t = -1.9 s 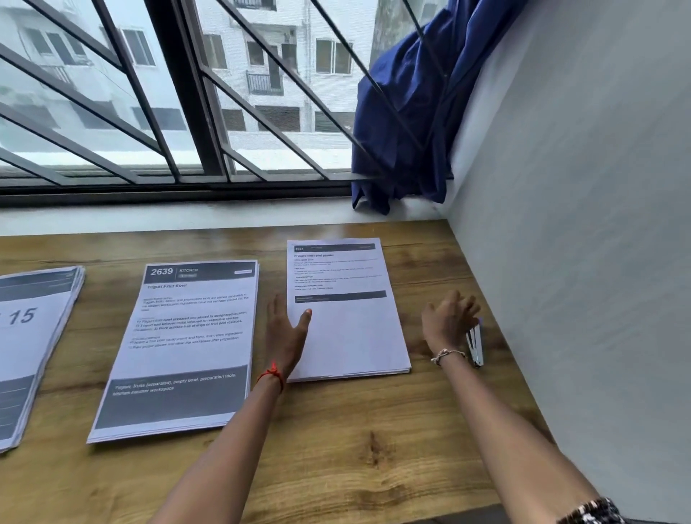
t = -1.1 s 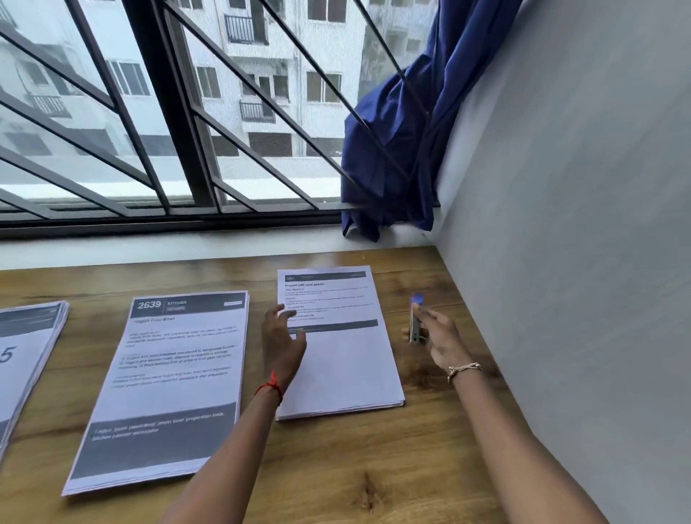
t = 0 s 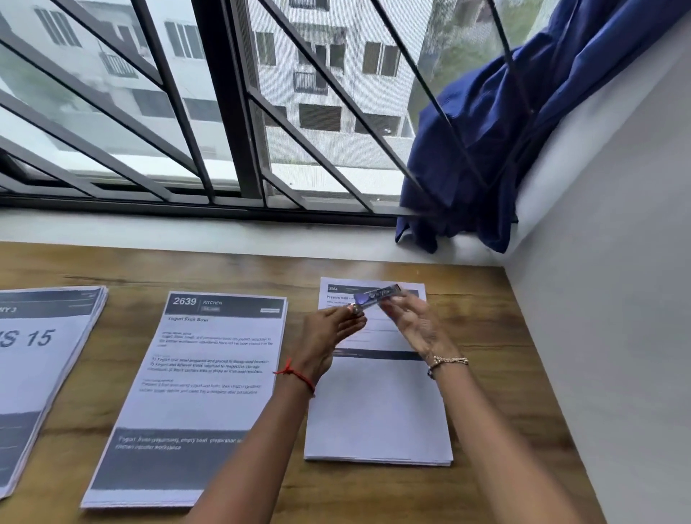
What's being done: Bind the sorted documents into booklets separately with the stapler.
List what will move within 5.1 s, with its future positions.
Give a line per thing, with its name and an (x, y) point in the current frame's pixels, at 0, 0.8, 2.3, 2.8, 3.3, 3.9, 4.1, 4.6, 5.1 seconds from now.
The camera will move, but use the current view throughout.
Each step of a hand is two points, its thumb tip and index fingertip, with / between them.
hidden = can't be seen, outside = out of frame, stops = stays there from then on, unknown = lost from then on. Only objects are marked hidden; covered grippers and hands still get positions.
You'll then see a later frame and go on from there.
small blue and silver stapler: (376, 297) (358, 289) (360, 289) (360, 288) (360, 285) (342, 263) (338, 266) (334, 270) (334, 274)
left hand: (352, 309)/(359, 311) (317, 298)/(319, 299) (319, 287)/(326, 295) (327, 289)/(331, 286) (318, 298)/(313, 289) (322, 299)/(318, 290) (321, 299)/(317, 290) (321, 297)/(318, 291) (338, 287)/(331, 284)
right hand: (389, 301)/(384, 289) (363, 280)/(359, 284) (364, 284)/(357, 285) (362, 283)/(358, 283) (364, 279)/(360, 278) (340, 262)/(337, 252) (335, 263)/(334, 261) (328, 267)/(330, 270) (326, 270)/(328, 275)

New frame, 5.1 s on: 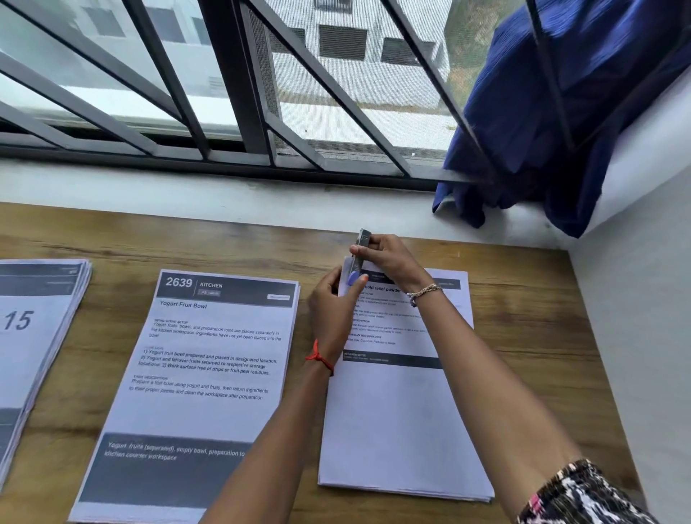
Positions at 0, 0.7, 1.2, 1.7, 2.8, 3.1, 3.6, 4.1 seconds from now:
small blue and silver stapler: (357, 257) (362, 258) (414, 255) (416, 325) (288, 325) (280, 331) (217, 285) (205, 299)
left hand: (361, 273)/(353, 267) (375, 282)/(361, 279) (351, 307)/(350, 287) (319, 348)/(318, 331) (106, 338)/(100, 337) (122, 335)/(121, 340) (150, 306)/(115, 318) (165, 287)/(161, 292)
right hand: (346, 250)/(350, 254) (356, 247)/(358, 253) (425, 230)/(411, 241) (424, 293)/(417, 314) (283, 299)/(279, 317) (272, 299)/(269, 314) (206, 258)/(203, 268) (189, 280)/(192, 288)

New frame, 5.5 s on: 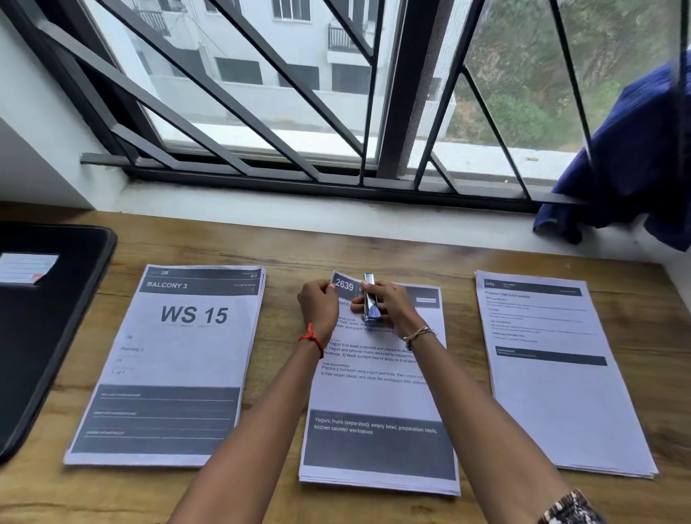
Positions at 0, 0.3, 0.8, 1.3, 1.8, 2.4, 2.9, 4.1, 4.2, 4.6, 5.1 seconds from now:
small blue and silver stapler: (370, 298) (375, 295) (365, 250) (351, 257) (341, 272) (339, 272) (339, 274) (369, 254) (370, 256) (375, 266) (333, 308)
left hand: (327, 287)/(336, 291) (326, 285)/(324, 281) (326, 286)/(323, 280) (324, 288)/(319, 278) (327, 289)/(320, 281) (346, 292)/(342, 289) (345, 292)/(339, 303) (334, 295)/(334, 302) (334, 297)/(333, 304) (308, 317)/(298, 325) (241, 350)/(255, 338)
right hand: (360, 284)/(360, 290) (366, 282)/(364, 285) (370, 243)/(368, 235) (352, 250)/(351, 247) (336, 266)/(338, 270) (336, 269)/(340, 271) (333, 268)/(336, 269) (382, 242)/(371, 245) (385, 243)/(373, 247) (391, 251)/(384, 261) (342, 282)/(336, 298)

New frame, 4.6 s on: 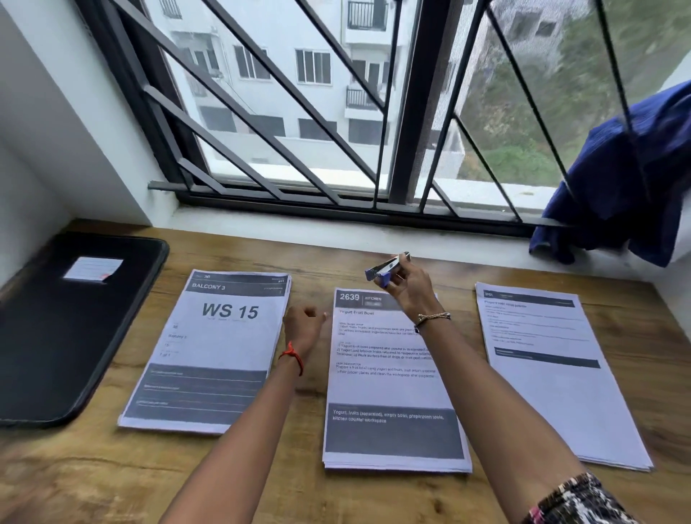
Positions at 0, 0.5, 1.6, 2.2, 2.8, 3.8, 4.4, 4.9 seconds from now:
small blue and silver stapler: (385, 269) (350, 299) (224, 299) (214, 298) (215, 298) (217, 296) (214, 256) (205, 259)
"Balcony 3 WS 15" document: (215, 345) (215, 345) (215, 345) (215, 345) (221, 348) (233, 353) (237, 354) (240, 355)
left hand: (327, 313)/(320, 316) (271, 335)/(283, 326) (165, 312)/(162, 307) (187, 295)/(175, 301) (189, 286)/(191, 292) (189, 285)/(190, 271) stops
right hand: (399, 257)/(393, 264) (357, 278)/(353, 290) (231, 279)/(226, 290) (219, 282)/(212, 294) (220, 284)/(213, 295) (220, 281)/(217, 290) (219, 246)/(215, 243) (205, 250)/(202, 252)

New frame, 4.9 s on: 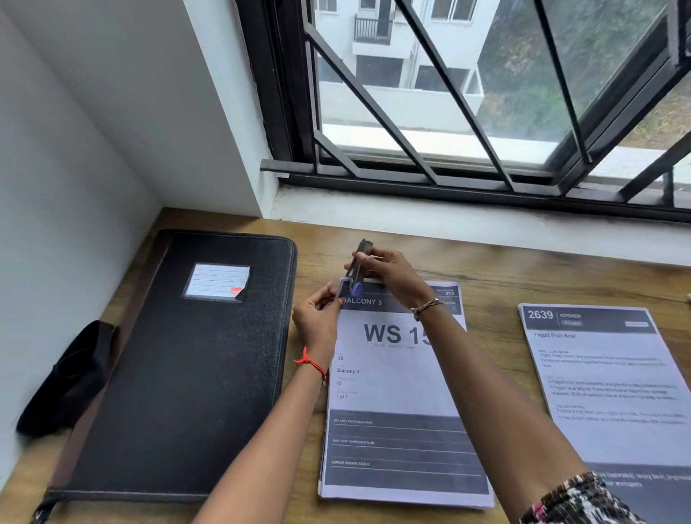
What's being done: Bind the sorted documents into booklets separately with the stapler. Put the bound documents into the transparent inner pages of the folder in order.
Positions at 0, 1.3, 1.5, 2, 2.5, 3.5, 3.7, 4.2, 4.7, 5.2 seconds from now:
small blue and silver stapler: (357, 268) (352, 273) (353, 273) (374, 256) (428, 313) outside outside outside outside outside
"Balcony 3 WS 15" document: (402, 381) (408, 386) (409, 387) (408, 384) (409, 366) stops
left hand: (342, 300)/(326, 284) (358, 293)/(355, 299) (360, 294)/(355, 300) (357, 298)/(333, 285) (382, 310)/(378, 302) outside outside outside outside outside
right hand: (358, 257)/(350, 258) (343, 267)/(350, 273) (346, 267)/(353, 273) (387, 234)/(374, 249) (425, 303)/(423, 309) outside outside outside outside outside

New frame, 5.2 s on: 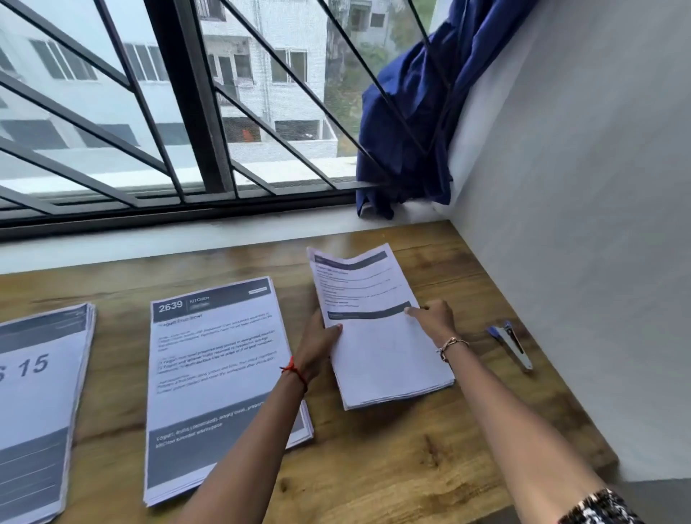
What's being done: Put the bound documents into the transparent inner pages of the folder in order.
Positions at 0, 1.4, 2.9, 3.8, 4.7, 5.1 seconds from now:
white document with two thin dark bands: (375, 324) (213, 383) outside (236, 356) stops
left hand: (340, 330)/(345, 308) (145, 379)/(143, 372) outside (181, 364)/(172, 337) (6, 370)/outside outside
right hand: (406, 311)/(425, 317) (250, 353)/(255, 357) (78, 381)/(68, 388) (276, 331)/(287, 326) (169, 303)/(195, 291) outside

